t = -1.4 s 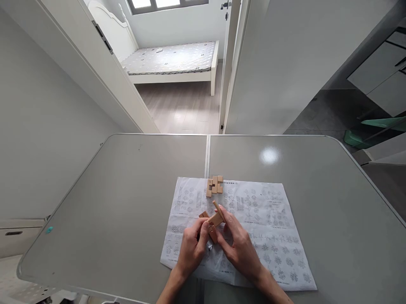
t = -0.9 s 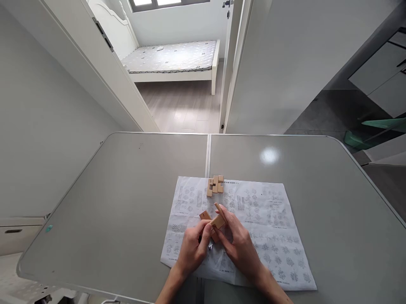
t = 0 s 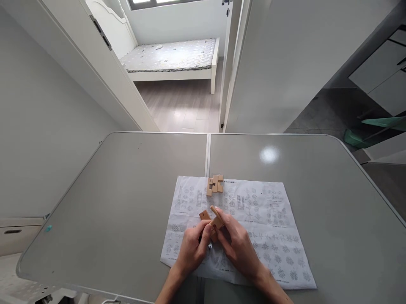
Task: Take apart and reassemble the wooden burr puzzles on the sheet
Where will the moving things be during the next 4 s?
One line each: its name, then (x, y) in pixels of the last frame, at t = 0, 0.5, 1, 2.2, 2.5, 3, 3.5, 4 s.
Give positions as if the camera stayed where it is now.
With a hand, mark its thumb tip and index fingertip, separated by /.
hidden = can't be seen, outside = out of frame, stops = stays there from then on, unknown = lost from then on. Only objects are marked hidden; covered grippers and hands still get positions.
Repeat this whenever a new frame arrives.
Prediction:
flat slotted wooden slat: (218, 222) (223, 218) (223, 218) (224, 212) (224, 210) (226, 216) (213, 226) (215, 226)
cross of flat wooden slats: (207, 219) (209, 218) (209, 218) (198, 213) (191, 208) (201, 214) (201, 215) (205, 216)
left hand: (211, 227)/(217, 230) (212, 226)/(217, 234) (211, 226)/(217, 233) (193, 215)/(198, 225) (191, 214)/(198, 216) (198, 217)/(203, 223) (199, 220)/(205, 227) (202, 221)/(210, 228)

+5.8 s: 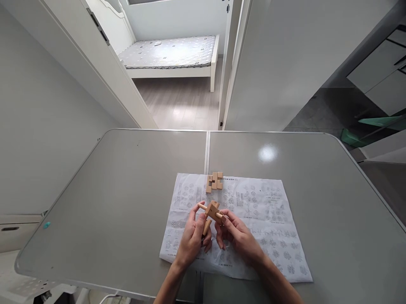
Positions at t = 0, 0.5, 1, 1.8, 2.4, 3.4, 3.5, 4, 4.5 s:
flat slotted wooden slat: (213, 212) (211, 215) (212, 216) (214, 213) (217, 202) (256, 188) (265, 187) (272, 184) (266, 189)
cross of flat wooden slats: (209, 217) (209, 220) (211, 220) (220, 220) (220, 210) (255, 192) (262, 191) (270, 188) (265, 189)
left hand: (203, 213)/(206, 204) (204, 212)/(208, 208) (205, 212)/(209, 208) (207, 215)/(207, 202) (207, 218)/(207, 202) (209, 217)/(211, 211) (209, 218)/(212, 211) (209, 219)/(213, 213) (210, 220)/(214, 217)
right hand: (222, 216)/(216, 221) (223, 218)/(216, 220) (223, 220)/(218, 224) (224, 218)/(219, 224) (226, 214)/(214, 212) (254, 199)/(251, 203) (260, 197)/(261, 201) (269, 194)/(271, 193) (253, 198)/(254, 203)

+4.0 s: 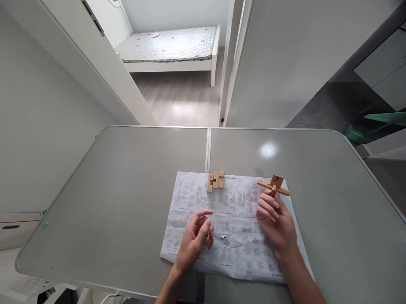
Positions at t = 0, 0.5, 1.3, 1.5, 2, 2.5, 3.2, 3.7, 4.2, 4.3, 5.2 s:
notched pale wooden bar: (210, 182) (210, 182) (210, 182) (206, 183) (204, 185) (201, 182) (201, 180) (205, 185) (207, 183) (208, 184) (216, 185)
notched pale wooden bar: (221, 179) (221, 179) (221, 179) (216, 180) (220, 189) (221, 188) (219, 190) (218, 191) (213, 197) (211, 200) (223, 185)
left hand: (211, 220)/(214, 213) (212, 221)/(215, 217) (206, 194)/(203, 173) (205, 195)/(204, 174) (204, 195)/(203, 173) (203, 191)/(199, 169) (194, 175)/(211, 180) (201, 179)/(215, 187) (208, 184)/(216, 190) (210, 186)/(216, 193) (218, 194)/(220, 200)
right hand: (272, 194)/(275, 193) (256, 199)/(257, 203) (218, 197)/(218, 180) (215, 193)/(213, 174) (217, 197)/(219, 181) (217, 198)/(224, 179) (218, 198)/(222, 183) (211, 201)/(221, 185) (206, 214)/(214, 188) (203, 221)/(210, 191) (208, 205)/(216, 186)

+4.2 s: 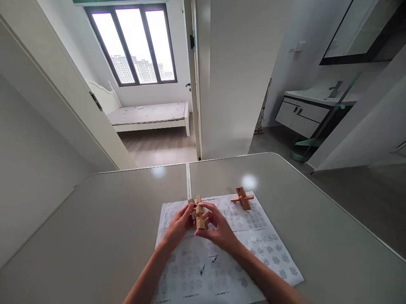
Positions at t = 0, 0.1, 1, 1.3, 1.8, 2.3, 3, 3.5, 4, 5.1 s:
notched pale wooden bar: (192, 206) (193, 206) (200, 204) (195, 205) (200, 207) (199, 212) (198, 224) (199, 228) (201, 226) (205, 227)
notched pale wooden bar: (200, 218) (198, 221) (207, 205) (213, 205) (214, 200) (203, 203) (196, 219) (195, 226) (197, 224) (200, 222)
left hand: (193, 204)/(202, 211) (194, 206)/(202, 213) (201, 210)/(205, 218) (194, 204)/(196, 215) (196, 206)/(197, 211) (192, 204)/(193, 214) (194, 204)/(200, 215) (197, 207)/(198, 218) (198, 208)/(199, 218) (202, 212)/(205, 216)
right hand: (194, 233)/(198, 207) (192, 241)/(195, 210) (195, 226)/(200, 205) (206, 210)/(205, 206) (214, 201)/(212, 205) (211, 202)/(206, 211) (203, 212)/(202, 218) (202, 215)/(205, 221) (202, 216)/(206, 220) (204, 211)/(205, 220)

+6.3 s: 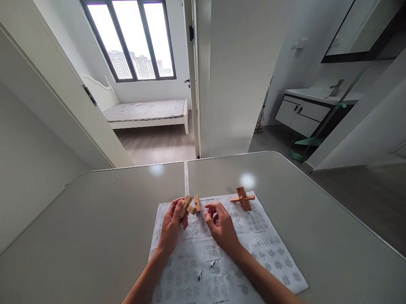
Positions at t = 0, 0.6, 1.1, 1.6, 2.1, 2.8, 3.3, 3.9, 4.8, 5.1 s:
notched pale wooden bar: (190, 209) (188, 209) (186, 210) (185, 212) (188, 214) (195, 216) (197, 216) (198, 221) stops
notched pale wooden bar: (197, 203) (198, 202) (203, 211) (206, 212) (207, 212) (207, 212) (209, 213) (206, 217) (202, 220) (200, 219)
notched pale wooden bar: (187, 205) (185, 204) (187, 204) (187, 206) (188, 208) (193, 211) (194, 211) (196, 216) (196, 218) (195, 220)
left hand: (183, 202)/(188, 202) (186, 203)/(190, 201) (184, 202)/(191, 200) (185, 202)/(190, 202) (187, 203)/(192, 203) (193, 207)/(197, 206) (205, 223)/(198, 205) (205, 227)/(201, 207) stops
right hand: (206, 212)/(204, 211) (199, 223)/(195, 207) (203, 216)/(203, 219) (206, 214)/(201, 207) (204, 211)/(204, 206) (204, 211)/(204, 213) (205, 214)/(204, 211) (205, 218)/(201, 214) (206, 220)/(201, 217) (202, 223)/(202, 216)

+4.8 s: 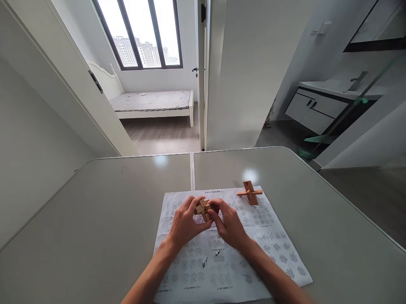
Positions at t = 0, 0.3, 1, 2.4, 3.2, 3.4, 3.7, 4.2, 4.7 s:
notched pale wooden bar: (204, 211) (205, 210) (204, 209) (208, 219) (204, 210) (205, 211) (206, 216) (202, 210) (200, 211)
notched pale wooden bar: (211, 209) (209, 208) (210, 208) (213, 214) (212, 210) (212, 208) (214, 210) (217, 206) (219, 205)
left hand: (208, 216)/(206, 198) (206, 217)/(205, 200) (206, 215)/(206, 201) (212, 228)/(209, 206) (208, 218)/(207, 202) (209, 218)/(206, 202) (210, 217)/(205, 205) (211, 216)/(201, 199) (206, 214)/(205, 201)
right hand: (211, 210)/(207, 207) (207, 213)/(207, 206) (205, 214)/(209, 206) (211, 203)/(212, 214) (204, 215)/(214, 220) (206, 212)/(215, 220) (207, 209)/(215, 222) (212, 205)/(216, 213) (214, 203)/(214, 201)

